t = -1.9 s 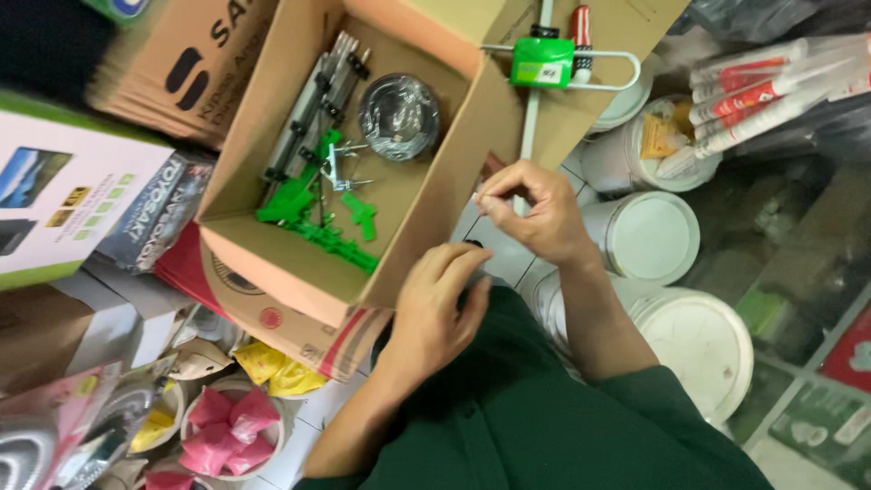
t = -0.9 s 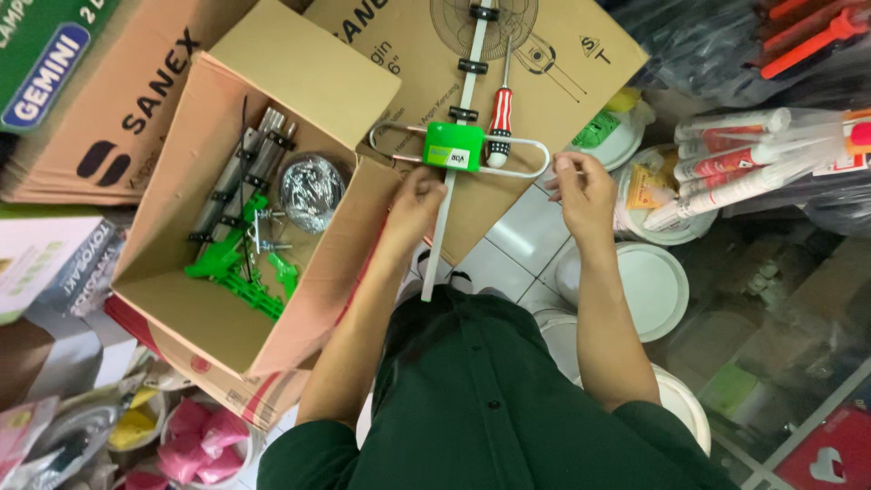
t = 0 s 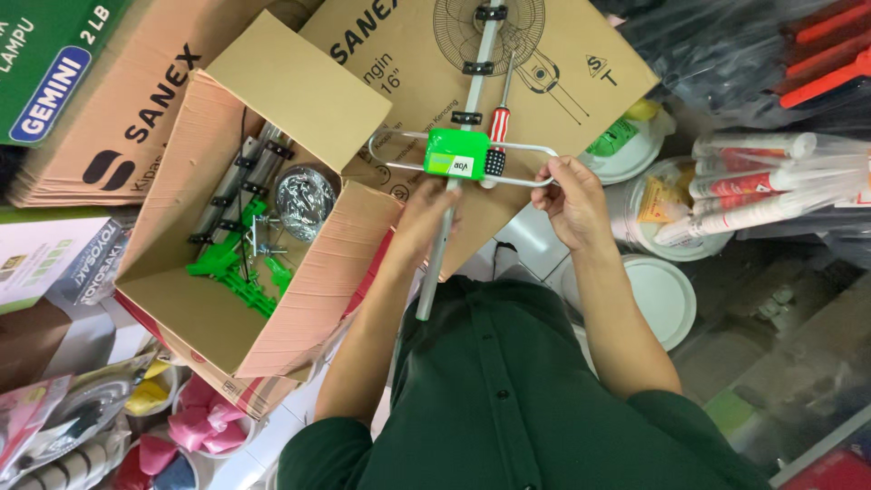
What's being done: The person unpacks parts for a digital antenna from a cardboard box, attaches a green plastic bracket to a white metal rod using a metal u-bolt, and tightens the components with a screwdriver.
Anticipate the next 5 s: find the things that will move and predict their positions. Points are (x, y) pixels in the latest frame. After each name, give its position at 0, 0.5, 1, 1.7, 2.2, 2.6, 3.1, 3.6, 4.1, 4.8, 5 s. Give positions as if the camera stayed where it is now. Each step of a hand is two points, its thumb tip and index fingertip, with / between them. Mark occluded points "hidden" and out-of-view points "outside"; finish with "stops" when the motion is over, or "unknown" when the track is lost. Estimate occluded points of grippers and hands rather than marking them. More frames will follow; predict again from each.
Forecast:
antenna rod with green housing and metal loop: (456, 154) (460, 147) (463, 151) (437, 158) (444, 146) (440, 132) (456, 162) (474, 173) (470, 178) (462, 171) (462, 171)
left hand: (455, 189)/(454, 188) (447, 150)/(466, 184) (459, 158)/(463, 188) (436, 167)/(431, 202) (447, 159)/(430, 190) (448, 159)/(396, 169) (452, 187)/(421, 187) (482, 217)/(456, 208) (465, 183)/(468, 190) (455, 176)/(469, 173) (453, 174)/(470, 170)
right hand: (559, 162)/(551, 173) (558, 160)/(551, 171) (557, 168)/(553, 182) (542, 184)/(523, 193) (543, 185)/(526, 187) (534, 188)/(519, 187) (478, 181)/(449, 178) (480, 181)/(461, 177) (488, 176)/(470, 182) (482, 245)/(469, 240) (509, 258)/(497, 259)

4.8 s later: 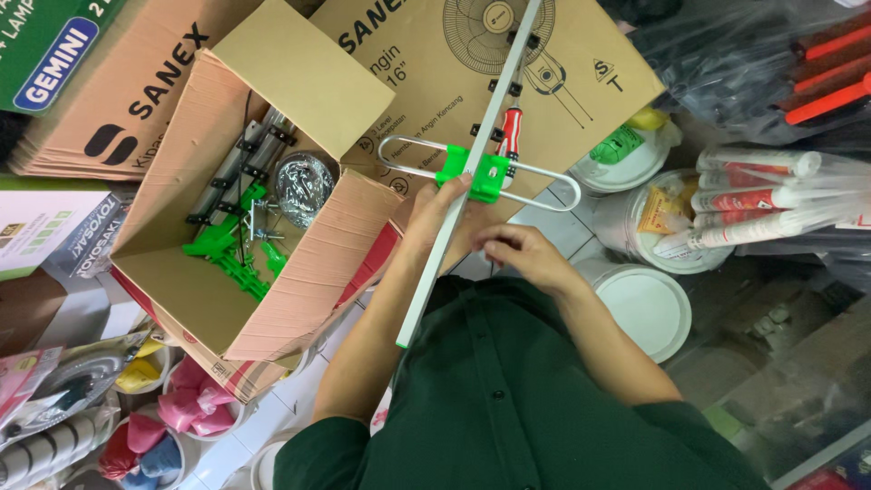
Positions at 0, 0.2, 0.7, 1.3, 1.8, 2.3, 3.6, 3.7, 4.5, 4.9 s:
antenna rod with green housing and metal loop: (472, 173) (472, 173) (474, 176) (485, 181) (489, 180) stops
left hand: (464, 177)/(478, 175) (462, 175)/(480, 172) (469, 182)/(478, 181) (484, 194)/(484, 182) stops
right hand: (487, 248)/(475, 243) (514, 263)/(501, 263) (588, 179)/(588, 169) (493, 187)/(491, 179) (494, 194)/(493, 185) (495, 196)/(494, 186) (494, 198)/(501, 187) (494, 198)/(497, 186) (494, 200)/(501, 188) (502, 198)/(496, 176)

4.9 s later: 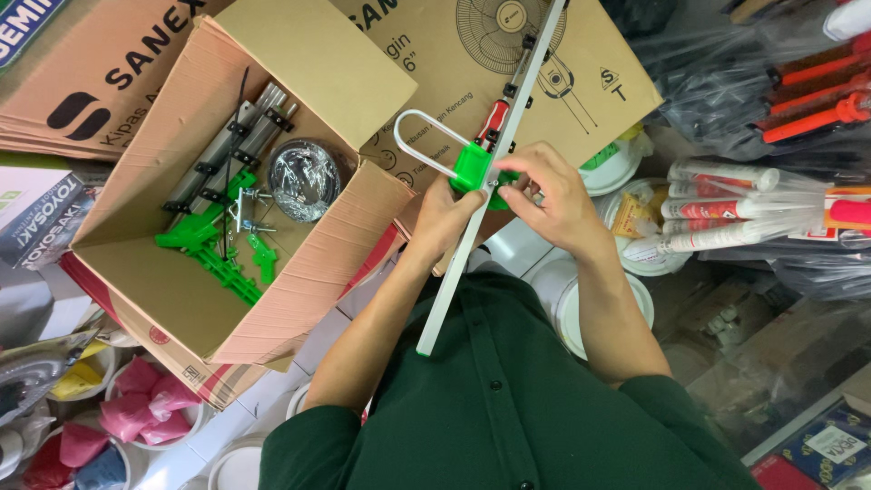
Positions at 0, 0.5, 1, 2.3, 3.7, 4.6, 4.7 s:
right hand: (505, 192)/(501, 169) (504, 195)/(501, 174) (498, 195)/(503, 173) (500, 193)/(507, 177) (501, 191)/(509, 186) (541, 187)/(514, 177) (531, 190)/(508, 189)

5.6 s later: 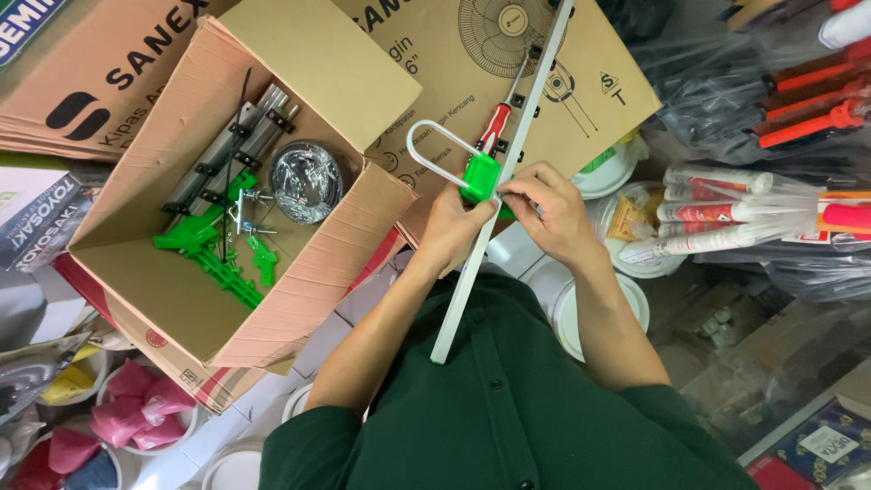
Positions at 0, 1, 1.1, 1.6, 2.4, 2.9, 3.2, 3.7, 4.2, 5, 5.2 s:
right hand: (510, 199)/(504, 188) (502, 200)/(504, 188) (507, 201)/(507, 190) (508, 202)/(512, 195) (512, 200)/(514, 192) (502, 205)/(509, 198) (505, 204)/(500, 192) (502, 191)/(501, 179) (492, 189)/(502, 182) (513, 176)/(513, 170) (505, 194)/(495, 174)

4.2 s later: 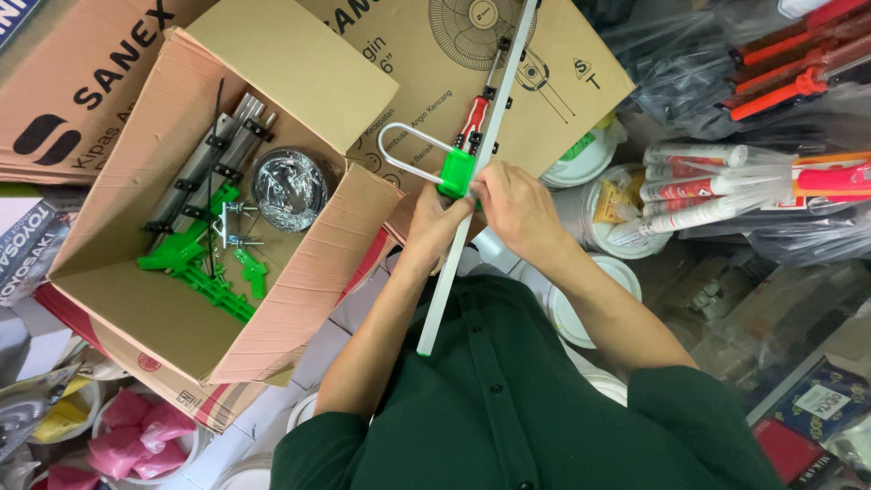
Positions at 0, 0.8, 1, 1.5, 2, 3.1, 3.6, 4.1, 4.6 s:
left hand: (472, 199)/(461, 172) (467, 194)/(458, 176) (464, 192)/(456, 176) (466, 195)/(457, 177) (449, 181)/(454, 165) (464, 192)/(460, 188) (465, 193)/(464, 186) (463, 193)/(468, 183) (471, 193)/(473, 188)
right hand: (474, 187)/(483, 179) (494, 172)/(493, 167) (487, 191)/(475, 172) (489, 189)/(490, 179) (492, 221)/(490, 180) stops

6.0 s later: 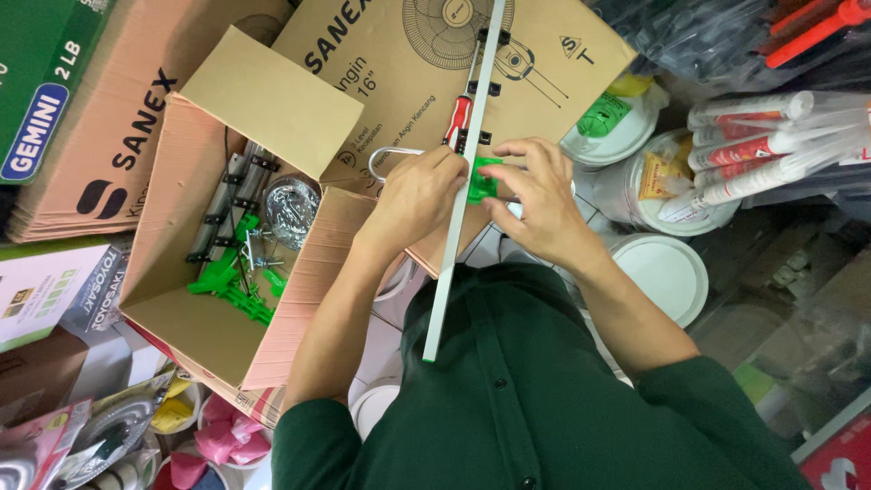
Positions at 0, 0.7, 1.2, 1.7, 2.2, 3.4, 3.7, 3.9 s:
left hand: (464, 180)/(459, 176) (461, 178)/(459, 174) (461, 177)/(458, 171) (462, 177)/(458, 170) (464, 179)/(462, 173) (465, 194)/(466, 185) (437, 203)/(434, 207) (440, 202)/(465, 201)
right hand: (487, 208)/(484, 172) (492, 205)/(479, 192) (501, 207)/(470, 193) (503, 204)/(476, 175) (491, 189)/(489, 173) (470, 197)/(478, 184) (476, 194)/(475, 181) (477, 183)/(479, 174)

